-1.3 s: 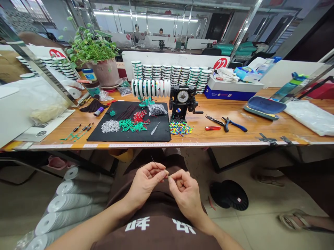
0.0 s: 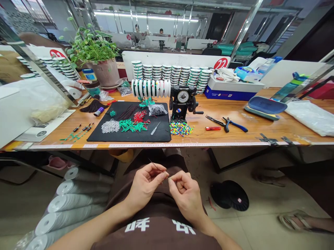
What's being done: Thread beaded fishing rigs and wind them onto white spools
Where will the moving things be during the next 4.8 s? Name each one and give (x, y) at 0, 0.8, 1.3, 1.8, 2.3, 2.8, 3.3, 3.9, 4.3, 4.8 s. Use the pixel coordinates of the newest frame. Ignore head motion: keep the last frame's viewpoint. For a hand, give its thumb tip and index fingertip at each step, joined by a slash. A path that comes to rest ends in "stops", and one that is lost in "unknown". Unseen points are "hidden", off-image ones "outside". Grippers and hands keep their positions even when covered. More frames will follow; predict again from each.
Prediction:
left hand: (169, 175)/(166, 172) (169, 174)/(166, 172) (169, 174)/(167, 172) (168, 175)/(167, 174) (168, 175)/(167, 172) (167, 173)/(167, 171) (168, 174)/(167, 171) (168, 174)/(168, 171) (167, 173)/(166, 170) (173, 172)/(172, 173)
right hand: (170, 180)/(171, 187) (169, 180)/(171, 187) (169, 181)/(170, 187) (169, 178)/(172, 186) (168, 178)/(171, 185) (169, 177)/(173, 184) (169, 177)/(172, 184) (169, 177)/(172, 185) (170, 175)/(172, 182) (182, 150)/(179, 150)

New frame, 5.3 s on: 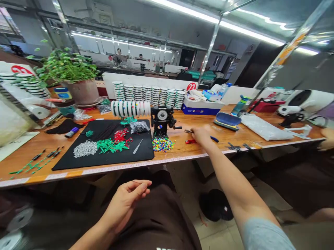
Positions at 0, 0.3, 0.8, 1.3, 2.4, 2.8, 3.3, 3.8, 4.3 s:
thin dark fishing rig cord: (140, 183) (141, 187) (143, 193) (147, 194) (142, 190) (145, 192) (147, 191) (140, 194) (138, 196)
black thread snips: (189, 131) (181, 158) (154, 195) (156, 197) (184, 148) stops
red lighter: (190, 142) (190, 142) (190, 142) (190, 142) (195, 141) (160, 195) (158, 195) (191, 137) (193, 138)
left hand: (150, 185)/(150, 183) (149, 187)/(150, 187) (152, 191)/(152, 192) (154, 193)/(152, 193) (152, 190)/(153, 189) (155, 191)/(155, 190) (157, 190)/(157, 191) (153, 192)/(154, 192) (150, 195)/(151, 195)
right hand: (193, 132)/(191, 132) (182, 152)/(176, 155) (156, 199)/(154, 204) (158, 201)/(156, 211) (190, 143)/(191, 140) (160, 184)/(158, 207) (159, 185)/(156, 207) (188, 135)/(188, 137) (148, 195)/(148, 201)

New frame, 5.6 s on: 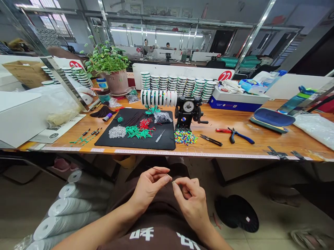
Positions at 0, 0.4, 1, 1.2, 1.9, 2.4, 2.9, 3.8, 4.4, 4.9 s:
right hand: (174, 185)/(173, 188) (175, 185)/(173, 189) (176, 186)/(173, 190) (175, 186)/(173, 190) (175, 186)/(173, 191) (175, 184)/(176, 192) stops

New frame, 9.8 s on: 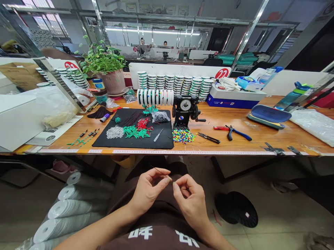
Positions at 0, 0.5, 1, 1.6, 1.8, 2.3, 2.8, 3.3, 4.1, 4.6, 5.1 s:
black thread snips: (209, 138) (209, 138) (209, 138) (209, 138) (209, 138) (209, 138) (209, 138) (209, 138) (174, 178) stops
right hand: (174, 184)/(176, 192) (173, 183)/(175, 191) (173, 183)/(175, 191) (173, 183)/(176, 191) (173, 183)/(176, 191) (174, 182)/(176, 190) (175, 176)/(176, 183) (205, 142)/(202, 139) (172, 183)/(172, 188) (174, 183)/(173, 186) (172, 185)/(169, 190)

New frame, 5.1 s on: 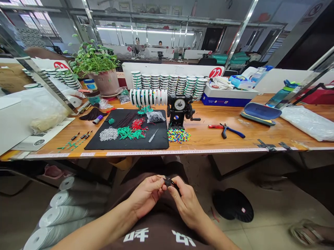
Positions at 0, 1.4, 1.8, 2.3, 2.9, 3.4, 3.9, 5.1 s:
thin dark fishing rig cord: (160, 178) (157, 171) (159, 172) (158, 173) (154, 176) (161, 173) stops
black thread snips: (170, 182) (210, 138) stops
red lighter: (216, 126) (172, 179) (172, 180) (183, 160) (214, 127) stops
left hand: (168, 180)/(166, 179) (166, 173)/(165, 171) (167, 174)/(167, 172) (167, 174)/(166, 173) (165, 175)/(167, 176) (165, 174)/(164, 172) (167, 176)/(165, 171) (166, 176)/(164, 169)
right hand: (168, 186)/(166, 191) (173, 166)/(171, 189) (171, 171)/(170, 189) (188, 155)/(183, 160) (173, 164)/(167, 164) (170, 182)/(172, 189) stops

